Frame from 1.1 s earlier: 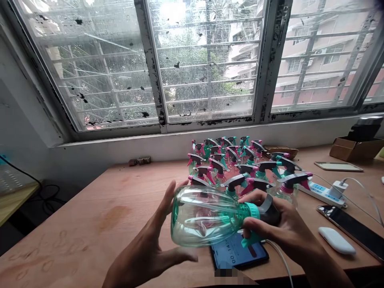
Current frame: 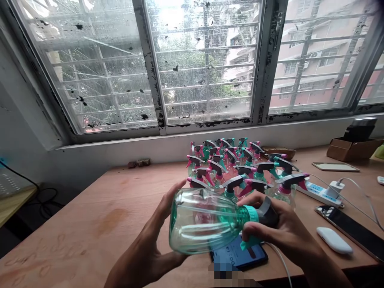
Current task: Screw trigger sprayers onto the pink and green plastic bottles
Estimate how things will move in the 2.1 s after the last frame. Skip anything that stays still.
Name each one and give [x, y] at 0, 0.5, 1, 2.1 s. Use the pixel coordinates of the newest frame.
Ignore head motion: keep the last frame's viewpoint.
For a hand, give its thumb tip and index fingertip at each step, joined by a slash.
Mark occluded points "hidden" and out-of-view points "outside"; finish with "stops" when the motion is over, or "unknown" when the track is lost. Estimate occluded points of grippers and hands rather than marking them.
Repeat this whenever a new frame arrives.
grey and teal trigger sprayer: [262, 217] [262, 216] [261, 217] [277, 232]
left hand: [191, 244]/[178, 188] [190, 240]/[176, 188] [189, 268]/[179, 189] [182, 266]/[177, 190]
right hand: [236, 227]/[238, 213] [238, 221]/[237, 213] [233, 223]/[235, 213] [243, 242]/[246, 217]

